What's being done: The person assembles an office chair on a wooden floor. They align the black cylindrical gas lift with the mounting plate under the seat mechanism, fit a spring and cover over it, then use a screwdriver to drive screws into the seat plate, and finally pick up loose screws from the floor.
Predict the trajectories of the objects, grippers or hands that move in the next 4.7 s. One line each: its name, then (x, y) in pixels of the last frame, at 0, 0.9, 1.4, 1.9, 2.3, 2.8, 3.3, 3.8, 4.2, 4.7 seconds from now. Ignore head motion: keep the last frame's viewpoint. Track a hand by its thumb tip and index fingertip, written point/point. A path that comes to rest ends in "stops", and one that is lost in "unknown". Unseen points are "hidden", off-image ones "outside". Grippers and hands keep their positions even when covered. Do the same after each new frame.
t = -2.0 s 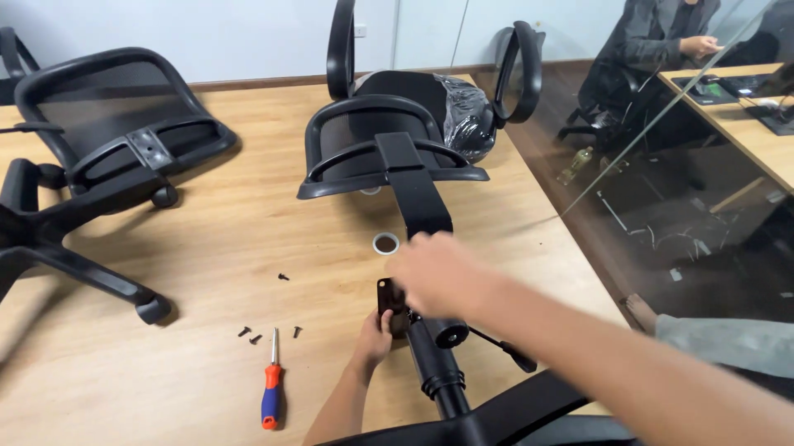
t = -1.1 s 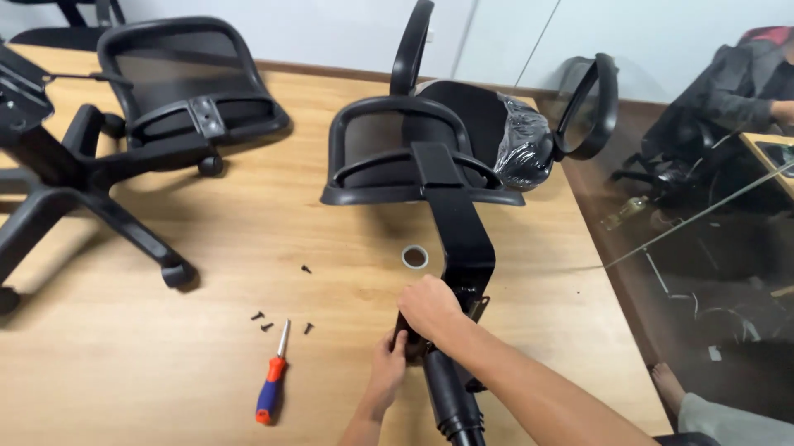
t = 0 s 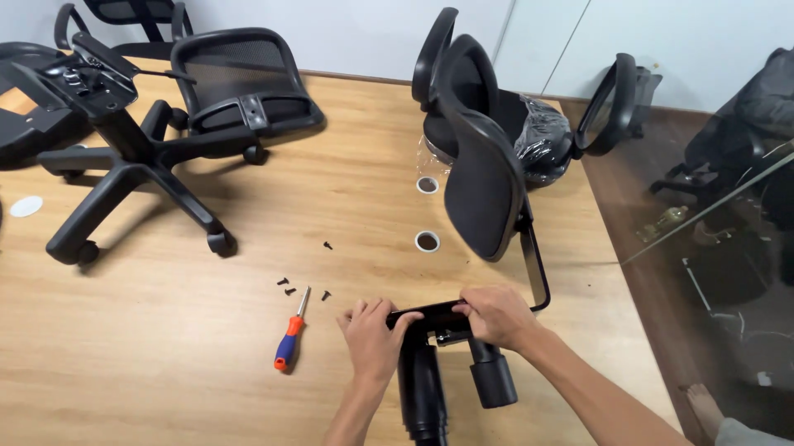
chair frame with mesh backrest and gas lift: (496, 266) (471, 277) (477, 286) (474, 298) (472, 301) (451, 303) (441, 284) (409, 266) (405, 246) (405, 226)
left hand: (420, 313)/(394, 320) (456, 316)/(429, 315) (471, 342)/(468, 342) (412, 327)/(410, 312) (436, 340)/(426, 331) (464, 347)/(451, 339) (444, 307)/(424, 303) (432, 273)/(413, 270) (424, 240)/(406, 239) (430, 208)/(418, 203)
right hand: (462, 309)/(472, 311) (481, 322)/(471, 321) (493, 339)/(479, 339) (495, 349)/(486, 342) (503, 348)/(491, 345) (505, 343)/(503, 359) (483, 307)/(483, 315) (461, 281)/(467, 295) (454, 246)/(448, 257) (456, 225)/(463, 240)

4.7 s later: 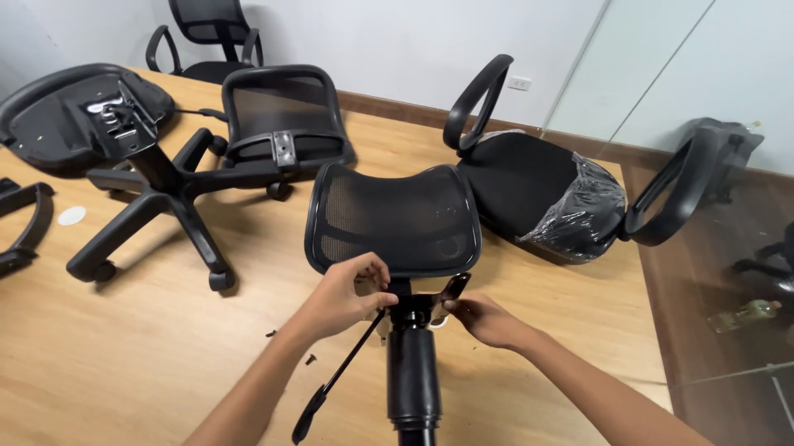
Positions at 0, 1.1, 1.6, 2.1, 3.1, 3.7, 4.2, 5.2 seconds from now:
black chair seat with armrests: (541, 193) (544, 182) (562, 197) (589, 215) (606, 283) (574, 216) (417, 218) (403, 247)
left hand: (396, 295)/(384, 288) (583, 238)/(571, 222) (597, 273)/(591, 236) (611, 266)/(595, 215) (540, 248)/(542, 270) (458, 143)/(497, 162) (311, 191)/(353, 212) (356, 202)/(375, 231)
right hand: (444, 302)/(454, 317) (628, 211)/(650, 213) (600, 236)/(604, 238) (623, 208)/(608, 217) (741, 162)/(742, 178) outside (670, 76)/(670, 94) (542, 165)/(528, 168)

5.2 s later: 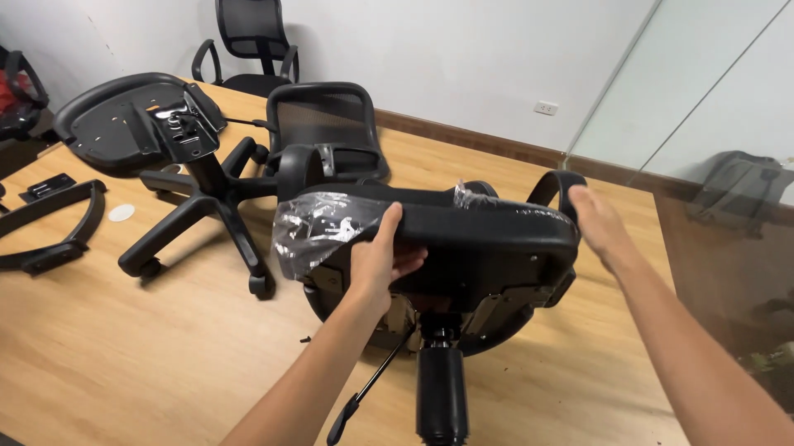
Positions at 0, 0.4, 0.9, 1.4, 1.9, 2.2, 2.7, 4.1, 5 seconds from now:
chair frame with mesh backrest and gas lift: (439, 347) (439, 347) (443, 328) (450, 327) (460, 339) stops
black chair seat with armrests: (437, 254) (428, 244) (427, 238) (427, 238) (427, 238) (426, 240) (461, 242) (581, 292) (577, 281)
left hand: (397, 207)/(411, 236) (397, 175)/(412, 206) (402, 201)/(422, 230) (413, 288)/(422, 298) (315, 253)/(297, 260) (328, 256)/(340, 261) (371, 267)/(365, 259) (443, 307)/(430, 284) (313, 310)/(315, 309)
right hand: (579, 184)/(564, 187) (540, 239)/(558, 212) (487, 276)/(471, 295) (499, 275)/(485, 300) (566, 258)/(574, 273) (560, 268)/(534, 279) (598, 274)/(567, 272) (711, 365)/(683, 378) (401, 274)/(417, 276)

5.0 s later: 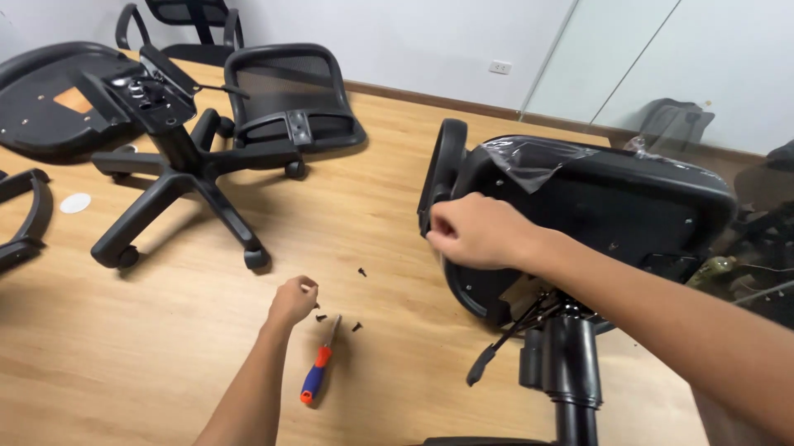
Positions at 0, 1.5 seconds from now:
black chair seat with armrests: (583, 229) (549, 229)
small black screw: (357, 326) (321, 321)
left hand: (316, 288)/(316, 287) (327, 329)/(326, 324)
right hand: (434, 237)/(445, 238) (356, 318)/(355, 313)

